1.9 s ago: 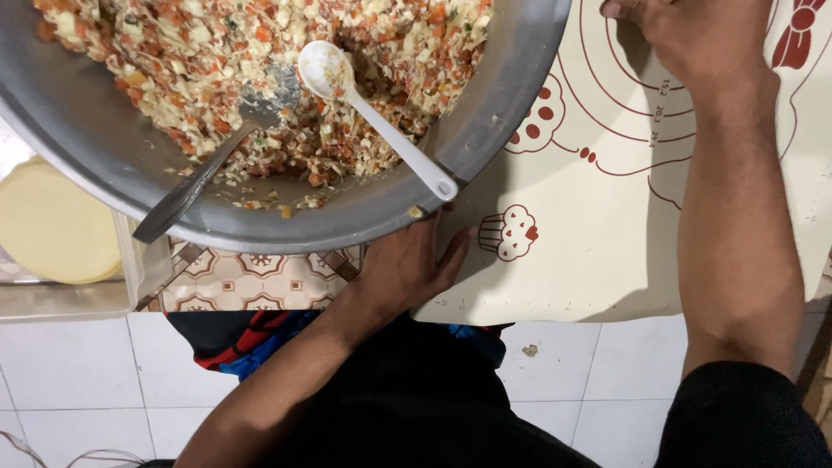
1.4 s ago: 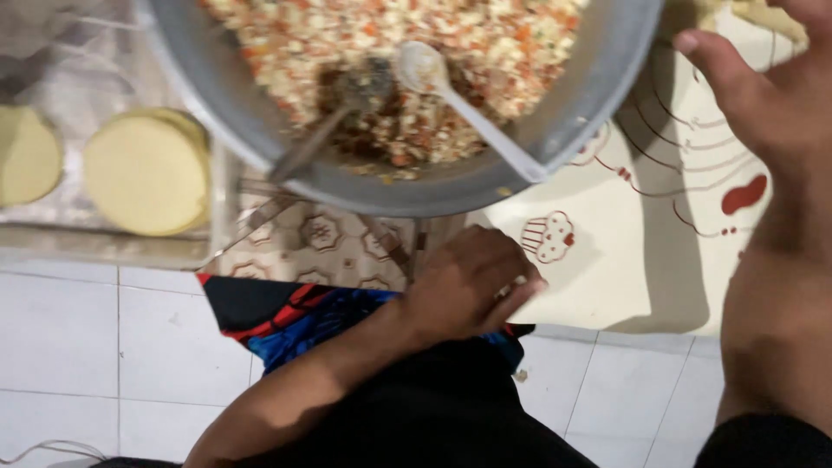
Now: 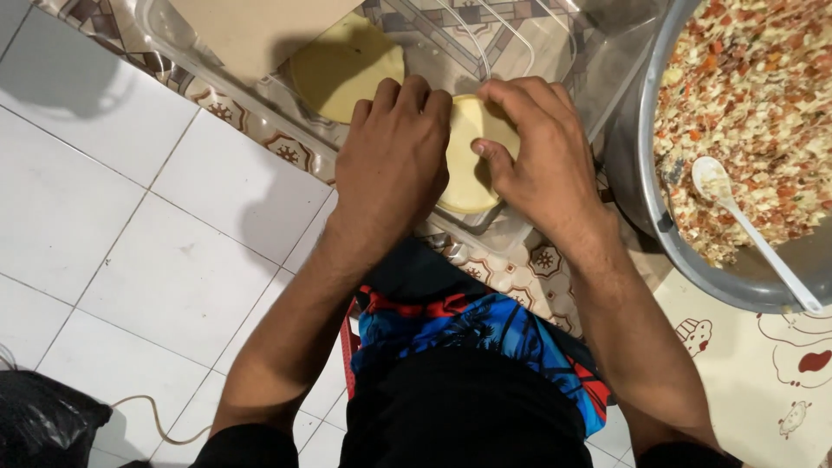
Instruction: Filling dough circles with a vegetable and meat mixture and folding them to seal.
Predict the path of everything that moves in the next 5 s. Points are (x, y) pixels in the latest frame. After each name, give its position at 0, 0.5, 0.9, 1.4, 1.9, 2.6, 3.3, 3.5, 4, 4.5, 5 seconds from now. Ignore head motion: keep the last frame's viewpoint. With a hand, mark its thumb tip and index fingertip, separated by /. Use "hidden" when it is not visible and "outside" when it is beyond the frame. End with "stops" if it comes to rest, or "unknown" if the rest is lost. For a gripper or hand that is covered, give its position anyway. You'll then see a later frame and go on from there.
round dough circle: (468, 153) (472, 162) (472, 169) (483, 180) (563, 284) (690, 347) (718, 333) (724, 334) (728, 334) stops
left hand: (435, 130)/(431, 120) (443, 126)/(439, 118) (449, 125)/(449, 126) (473, 135)/(472, 141) (569, 289)/(564, 251) (721, 342)/(741, 322) (718, 337)/(753, 311) (726, 339)/(758, 311) (718, 341)/(750, 311) (718, 344)/(748, 309) (717, 357)/(761, 329)
right hand: (478, 146)/(481, 91) (477, 143)/(482, 103) (486, 133)/(478, 121) (504, 160)/(497, 149) (594, 278)/(582, 265) (714, 356)/(709, 327) (728, 356)/(755, 328) (734, 357)/(765, 330) (743, 359)/(779, 334) (742, 361)/(777, 339) (709, 356)/(757, 337)

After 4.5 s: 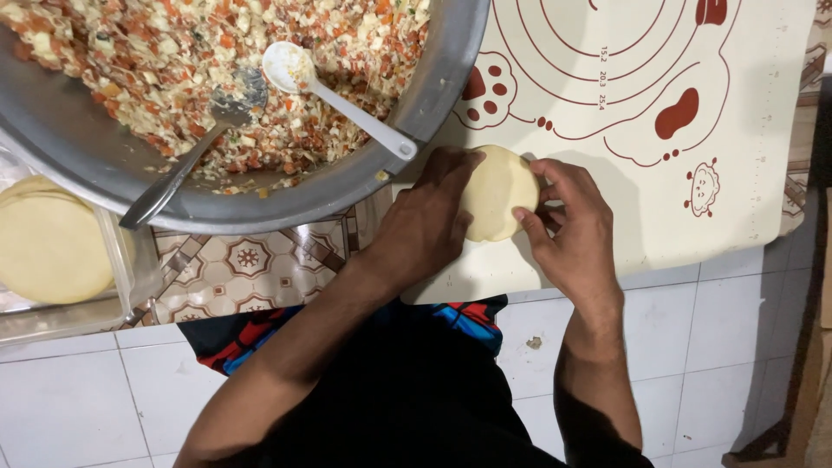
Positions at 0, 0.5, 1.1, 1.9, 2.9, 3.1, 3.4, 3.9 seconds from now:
round dough circle: (495, 194) (493, 194) (485, 197) (478, 195) stops
white plastic spoon: (337, 100) (337, 100) (337, 100) (345, 91) outside outside outside (311, 46)
metal fork: (198, 151) (198, 151) (198, 151) (206, 105) (34, 90) (18, 95) (68, 86) (106, 88)
left hand: (466, 220)/(480, 157) (475, 233)/(486, 177) (473, 240)/(479, 183) (171, 142)/(146, 168) outside outside outside outside/(4, 146)
right hand: (523, 210)/(535, 165) (484, 231)/(506, 181) (472, 244)/(497, 184) (332, 130)/(342, 109) outside outside outside (302, 9)/(282, 30)

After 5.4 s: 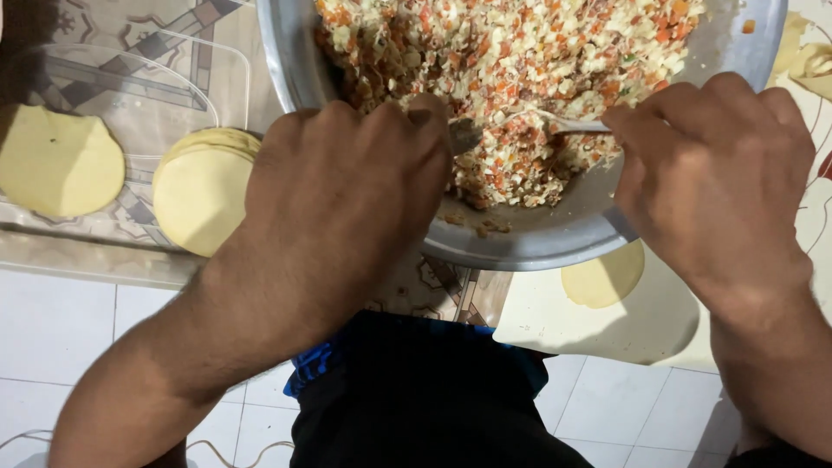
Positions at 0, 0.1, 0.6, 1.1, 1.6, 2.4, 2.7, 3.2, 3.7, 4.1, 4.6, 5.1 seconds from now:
white plastic spoon: (575, 126) (576, 137) (559, 176) (545, 178) (591, 168) (687, 199) (742, 272) (708, 303) (698, 291) (699, 286) (692, 291) (689, 289)
metal fork: (454, 137) (453, 140) (449, 160) (447, 167) (441, 166) (516, 203) (615, 262) (628, 289) (628, 288) (622, 288) (621, 297) (609, 293)
left hand: (426, 142)/(405, 129) (426, 145)/(403, 162) (416, 156)/(394, 177) (411, 168)/(396, 174) (405, 169)/(393, 168) (463, 204)/(471, 182) (539, 282)/(553, 260) (579, 311)/(590, 288) (608, 301)/(599, 296) (603, 299)/(590, 296) (601, 304)/(587, 311) (580, 308)/(576, 308)
right hand: (665, 141)/(613, 127) (656, 150)/(612, 138) (630, 179)/(614, 203) (598, 169)/(564, 175) (613, 164)/(605, 157) (717, 201)/(716, 185) (772, 275)/(773, 259) (729, 310)/(725, 299) (730, 297)/(718, 294) (736, 294)/(713, 289) (720, 292)/(705, 293) (724, 295)/(706, 295)

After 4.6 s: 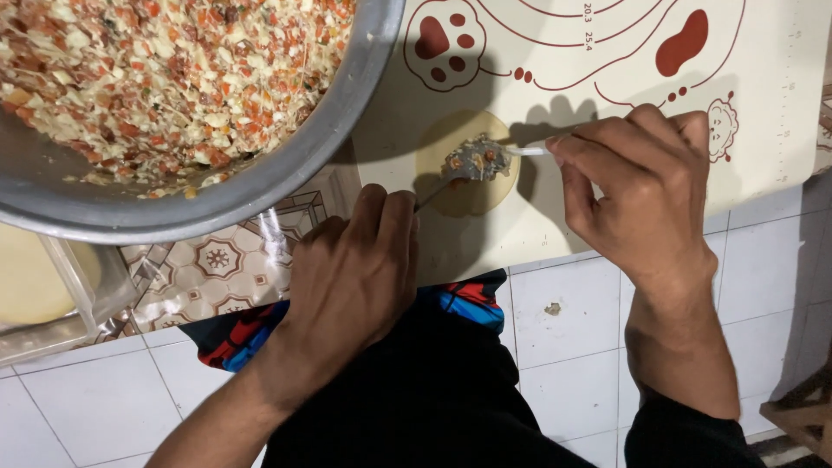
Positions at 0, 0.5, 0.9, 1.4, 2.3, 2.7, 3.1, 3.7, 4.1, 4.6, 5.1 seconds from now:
white plastic spoon: (536, 149) (531, 150) (529, 155) (538, 155) (531, 179) (546, 175) (559, 179) (545, 159) (536, 175) (569, 189) (554, 190)
metal fork: (429, 195) (427, 195) (426, 191) (423, 186) (412, 179) (392, 178) (404, 183) (418, 185) (416, 182) (366, 197) (380, 201)
left hand: (406, 213)/(396, 227) (400, 226)/(394, 227) (392, 222)/(395, 220) (394, 221)/(399, 193) (389, 229)/(387, 210) (367, 228)/(363, 216) (370, 251)/(390, 210) (390, 250)/(404, 191) (386, 246)/(400, 189) (345, 235)/(353, 202) (340, 224)/(360, 200)
right hand: (568, 136)/(548, 146) (573, 138)/(549, 147) (575, 143)/(548, 158) (580, 147)/(560, 159) (575, 181)/(562, 182) (602, 176)/(595, 183) (607, 163)/(589, 179) (586, 156)/(585, 152) (580, 180)/(568, 181) (605, 207)/(597, 187) (597, 230)/(575, 197)

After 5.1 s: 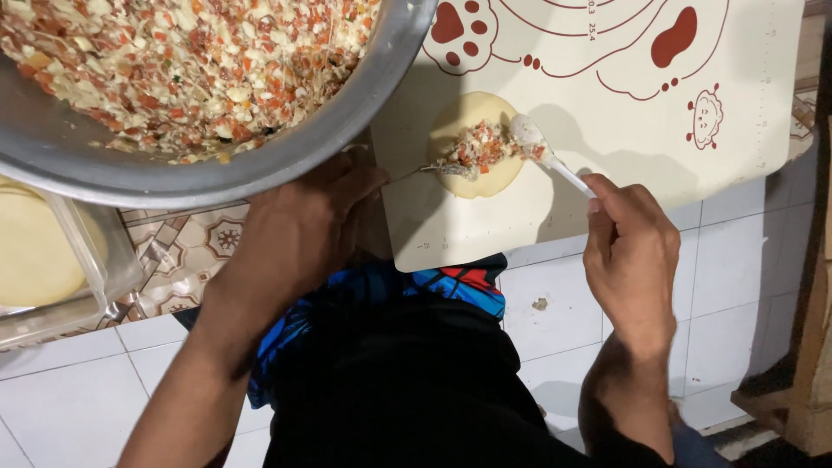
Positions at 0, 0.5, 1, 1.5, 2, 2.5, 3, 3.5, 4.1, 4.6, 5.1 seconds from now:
white plastic spoon: (564, 170) (539, 172) (536, 150) (561, 160) (570, 22) outside outside (274, 45) (483, 80) (569, 146) (565, 138)
metal fork: (404, 175) (416, 167) (409, 171) (401, 159) (269, 124) (37, 65) (42, 63) (40, 71) (230, 127) (458, 160) (461, 158)
left hand: (366, 198)/(384, 175) (376, 190)/(399, 164) (370, 203)/(389, 166) (373, 195)/(388, 180) (241, 224)/(258, 148) (20, 156)/(34, 102) (28, 152)/(35, 93) (36, 158)/(35, 97) (192, 221)/(194, 142) (419, 212)/(445, 163) (427, 207)/(442, 166)
right hand: (605, 207)/(585, 176) (581, 210)/(564, 179) (585, 180)/(564, 155) (600, 186)/(587, 166) (610, 53)/(594, 25) outside outside (350, 9)/(326, 23) (548, 61)/(531, 62) (601, 154)/(589, 146) (598, 147)/(583, 140)

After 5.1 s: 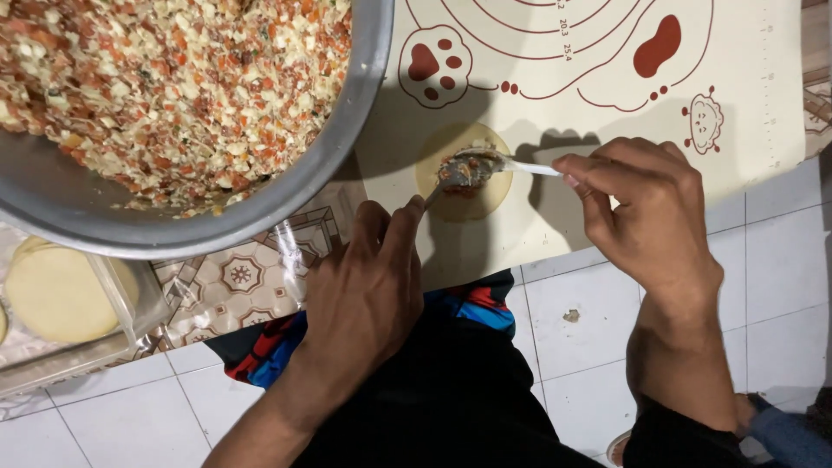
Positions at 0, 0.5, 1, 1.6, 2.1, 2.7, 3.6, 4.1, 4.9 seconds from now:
white plastic spoon: (533, 168) (537, 153) (535, 193) (552, 191) (542, 189) (394, 78) (274, 95) stops
metal fork: (433, 195) (426, 193) (422, 185) (415, 182) (402, 194) (133, 149) (143, 172) stops
left hand: (404, 243)/(415, 203) (403, 239)/(409, 203) (395, 237)/(406, 196) (392, 239)/(400, 192) (379, 242)/(387, 206) (89, 227)/(118, 178) (296, 294)/(287, 265) (432, 237)/(433, 233) (450, 214)/(451, 204)
right hand: (573, 171)/(556, 166) (589, 160)/(574, 156) (572, 196)/(558, 189) (584, 198)/(573, 188) (569, 200)/(560, 183) (434, 110)/(430, 86) (461, 134)/(464, 133) (475, 218)/(473, 227) (472, 210)/(480, 226)

